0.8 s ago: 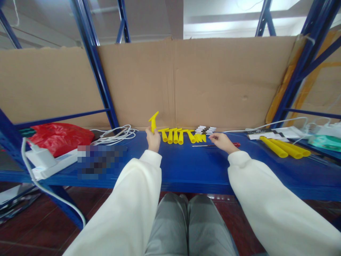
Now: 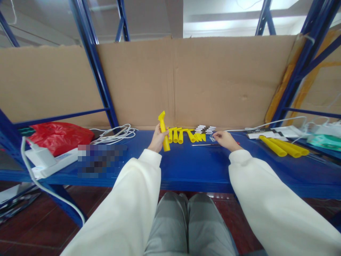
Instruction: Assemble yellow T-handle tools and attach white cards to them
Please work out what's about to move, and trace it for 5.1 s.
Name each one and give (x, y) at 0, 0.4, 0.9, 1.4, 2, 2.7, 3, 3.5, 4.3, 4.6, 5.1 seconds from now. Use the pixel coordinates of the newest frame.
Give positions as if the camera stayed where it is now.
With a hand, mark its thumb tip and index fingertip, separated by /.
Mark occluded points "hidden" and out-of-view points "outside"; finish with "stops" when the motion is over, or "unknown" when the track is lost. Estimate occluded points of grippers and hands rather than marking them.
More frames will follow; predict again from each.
yellow T-shaped scraper handle: (163, 129) (172, 128) (177, 141) (181, 144) (181, 146) (183, 148) (183, 148) (183, 147) (183, 147) (184, 146) (187, 143)
flat metal blade: hidden hidden hidden hidden hidden hidden hidden hidden (213, 129) (195, 136) (193, 138)
red-handled screwdriver: (215, 145) (215, 145) (218, 145) (224, 145) stops
left hand: (169, 131)/(163, 119) (175, 130)/(174, 123) (177, 143)/(180, 138) (183, 146)/(182, 143) (184, 148)/(183, 145) (186, 149)/(185, 148) (186, 149)/(185, 148) (186, 149)/(184, 147) (186, 149)/(184, 147) (186, 148)/(186, 143) (186, 144)/(187, 141)
right hand: (214, 136)/(210, 137) (217, 135)/(213, 137) (221, 142)/(218, 144) (224, 141)/(225, 142) (223, 138)/(219, 140) (219, 137)/(226, 139) (219, 135)/(227, 138) (219, 135)/(227, 137) (214, 133)/(213, 135) (199, 140)/(200, 140) (193, 144)/(198, 144)

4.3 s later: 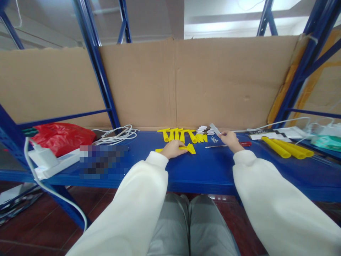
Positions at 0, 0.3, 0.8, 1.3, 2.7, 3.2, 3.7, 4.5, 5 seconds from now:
yellow T-shaped scraper handle: (185, 148) (186, 147) (189, 144) (187, 144) (191, 148) (193, 147) stops
flat metal blade: (215, 129) (197, 137) (195, 139) (192, 141) (199, 148) stops
left hand: (188, 150)/(186, 147) (188, 149)/(188, 144) (188, 145)/(189, 142) (186, 146)/(188, 141) (191, 149)/(198, 144) (193, 149)/(199, 145) stops
right hand: (215, 134)/(215, 135) (201, 141)/(202, 141) (195, 145)/(200, 145) (194, 147)/(200, 148) (194, 140)/(200, 142) stops

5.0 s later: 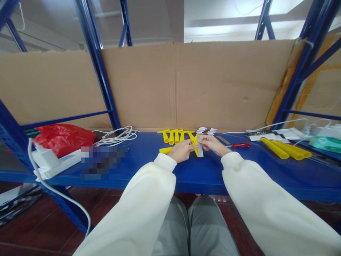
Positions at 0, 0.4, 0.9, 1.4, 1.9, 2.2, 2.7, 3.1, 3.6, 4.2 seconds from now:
flat metal blade: (200, 147) (199, 148) (196, 151) (196, 152) (195, 152) (196, 152) (195, 152) stops
small yellow clamp plate: hidden hidden hidden hidden hidden hidden (210, 136) (207, 131) (208, 143) (197, 150)
left hand: (191, 149)/(199, 147) (191, 150)/(198, 148) (189, 152)/(194, 151) (189, 152)/(195, 152) (189, 153)/(194, 153) (190, 153)/(194, 153) (189, 153)/(194, 152) (189, 153)/(194, 152) (189, 153)/(194, 151) (189, 153)/(190, 149)
right hand: (194, 139)/(201, 142) (194, 141)/(200, 145) (208, 139)/(204, 141) (209, 141)/(207, 142) (205, 141)/(206, 141) (207, 140)/(208, 139) (211, 138)/(212, 138) (214, 129)/(212, 130) (202, 137)/(201, 138) (193, 147)/(199, 146)

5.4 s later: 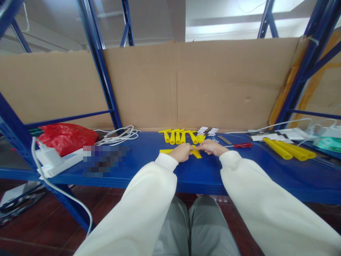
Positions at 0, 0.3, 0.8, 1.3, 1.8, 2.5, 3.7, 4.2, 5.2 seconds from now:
left hand: (190, 153)/(194, 152) (190, 152)/(192, 153) (193, 151)/(200, 147) (193, 152)/(199, 147) (193, 153)/(198, 147) (193, 154)/(197, 150) stops
right hand: (193, 149)/(201, 147) (194, 145)/(202, 144) (194, 144)/(198, 144) (207, 137)/(207, 138) (216, 142)/(213, 142) (216, 142)/(214, 143) (210, 143)/(209, 144) (197, 146)/(198, 148) (199, 144)/(199, 140)

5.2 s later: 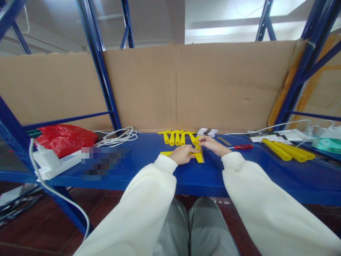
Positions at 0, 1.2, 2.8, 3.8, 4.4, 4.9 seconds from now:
yellow T-shaped scraper handle: (193, 154) (176, 143) (180, 159) hidden (180, 158) (180, 158)
small yellow clamp plate: (199, 154) (190, 136) (187, 145) hidden (186, 144) (187, 143)
left hand: (193, 156)/(199, 153) (187, 139)/(191, 134) (189, 149)/(191, 148) unknown
right hand: (199, 145)/(199, 141) (217, 137)/(215, 139) (218, 142)/(217, 142) (199, 140)/(198, 143) (192, 147)/(193, 147) (191, 145)/(193, 142)

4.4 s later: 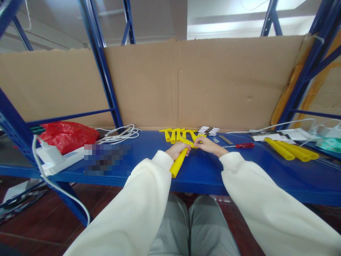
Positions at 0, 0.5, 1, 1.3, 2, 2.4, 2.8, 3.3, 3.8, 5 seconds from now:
red-handled screwdriver: (234, 146) (234, 146) (234, 146) (234, 146) (236, 147) (228, 140) (224, 142) (224, 141) (223, 141) (217, 145)
left hand: (192, 146)/(191, 145) (193, 145)/(191, 143) (190, 144)/(191, 142) (188, 143)/(189, 141) (187, 144)/(188, 142) (188, 147)/(189, 146) (189, 147)/(190, 146) (189, 147)/(189, 146) (189, 147)/(190, 146) (183, 146)/(184, 145)
right hand: (193, 145)/(194, 146) (192, 143)/(194, 140) (191, 141)/(194, 138) (225, 129)/(224, 127) (240, 147)/(235, 146) (231, 141)/(230, 142) (228, 141)/(225, 142) (227, 141)/(223, 141) (227, 141)/(223, 141) (218, 145)/(215, 144)

